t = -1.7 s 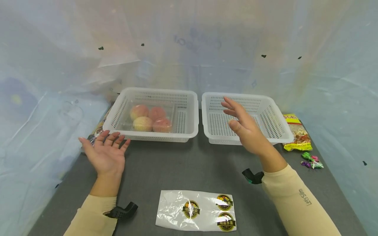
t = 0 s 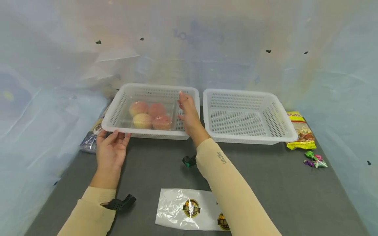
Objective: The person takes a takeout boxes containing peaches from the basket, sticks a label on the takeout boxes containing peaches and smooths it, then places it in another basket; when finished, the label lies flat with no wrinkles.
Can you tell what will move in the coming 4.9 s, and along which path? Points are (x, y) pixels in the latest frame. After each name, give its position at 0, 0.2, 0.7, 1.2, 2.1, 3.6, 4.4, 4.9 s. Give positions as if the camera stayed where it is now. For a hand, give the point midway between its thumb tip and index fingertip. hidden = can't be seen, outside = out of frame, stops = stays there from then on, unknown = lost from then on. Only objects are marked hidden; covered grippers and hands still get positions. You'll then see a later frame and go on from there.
clear plastic box of peaches: (149, 115) (149, 115) (149, 115) (149, 115) (150, 114) (151, 100) (174, 121) (194, 146)
right hand: (177, 93) (178, 92) (178, 95) (169, 105) (168, 106) (175, 96) (207, 116) (225, 140)

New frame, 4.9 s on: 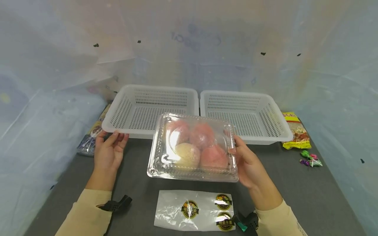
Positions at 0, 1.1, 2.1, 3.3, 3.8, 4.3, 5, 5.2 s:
clear plastic box of peaches: (194, 147) (208, 166) (212, 168) stops
white label backing sheet: (194, 210) (194, 210) (194, 210) (198, 212) (203, 215) (205, 197) (208, 149) (206, 146)
round black and gold label: (190, 209) (190, 209) (190, 209) (193, 210) (203, 215) (213, 197) (214, 149) (213, 146)
left hand: (109, 129) (109, 131) (116, 145) (163, 204) (173, 205) (184, 182) (185, 149) (182, 144)
right hand: (224, 142) (229, 159) (229, 159) (230, 157) (240, 154) (252, 148) (242, 129) (229, 132)

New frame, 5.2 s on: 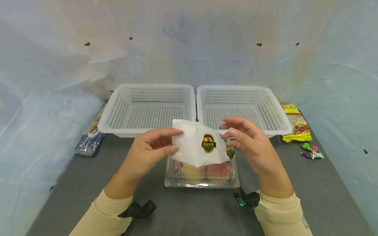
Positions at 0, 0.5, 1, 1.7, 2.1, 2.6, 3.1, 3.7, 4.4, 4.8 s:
white label backing sheet: (201, 144) (202, 144) (202, 147) (203, 150) (204, 147) (203, 145) (204, 147) (209, 149) (205, 173) (201, 211)
round black and gold label: (209, 143) (206, 146) (206, 149) (207, 151) (209, 148) (211, 146) (212, 147) (220, 142) (235, 132) (227, 139)
left hand: (177, 142) (176, 142) (177, 142) (176, 140) (176, 138) (177, 138) (178, 137) (181, 143) (168, 167) (170, 200)
right hand: (225, 128) (211, 139) (209, 147) (210, 149) (213, 146) (216, 144) (217, 144) (226, 141) (239, 131) (231, 136)

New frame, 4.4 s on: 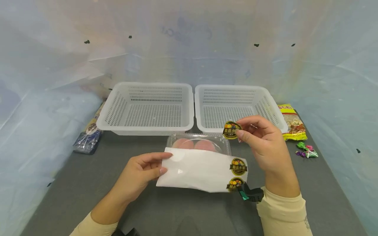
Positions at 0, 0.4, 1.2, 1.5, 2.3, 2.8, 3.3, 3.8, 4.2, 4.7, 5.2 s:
white label backing sheet: (202, 170) (197, 208) (203, 214) (198, 208) stops
round black and gold label: (232, 130) (224, 138) (212, 143) (209, 144) (202, 149) (199, 152) stops
left hand: (166, 165) (168, 196) (175, 194) (188, 161) (193, 149) (191, 150) (190, 151) (190, 151) (189, 151) (191, 153) (193, 164)
right hand: (235, 129) (228, 134) (216, 142) (213, 143) (205, 147) (201, 149) (200, 151) (199, 151) (200, 151) (199, 153) (200, 161)

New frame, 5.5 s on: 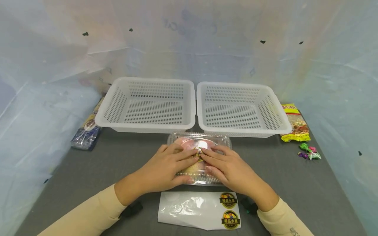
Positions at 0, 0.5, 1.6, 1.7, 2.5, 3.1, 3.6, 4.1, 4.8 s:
left hand: (194, 170) (192, 170) (185, 170) (185, 170) (153, 137) (155, 139) (163, 146) (169, 153) (173, 153)
right hand: (201, 162) (202, 163) (208, 166) (210, 167) (256, 137) (273, 136) (279, 135) (280, 130) (274, 129)

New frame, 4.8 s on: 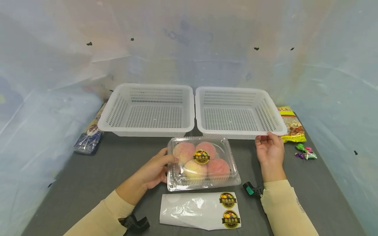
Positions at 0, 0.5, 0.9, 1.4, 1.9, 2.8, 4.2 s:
clear plastic box of peaches: (202, 163) (203, 162) (208, 166) (216, 163) (219, 146) (218, 111) (230, 109)
round black and gold label: (201, 157) (201, 156) (207, 161) (213, 157) (216, 139) (218, 104) (234, 107)
left hand: (174, 155) (174, 158) (179, 160) (183, 156) (187, 141) (192, 111) (210, 99)

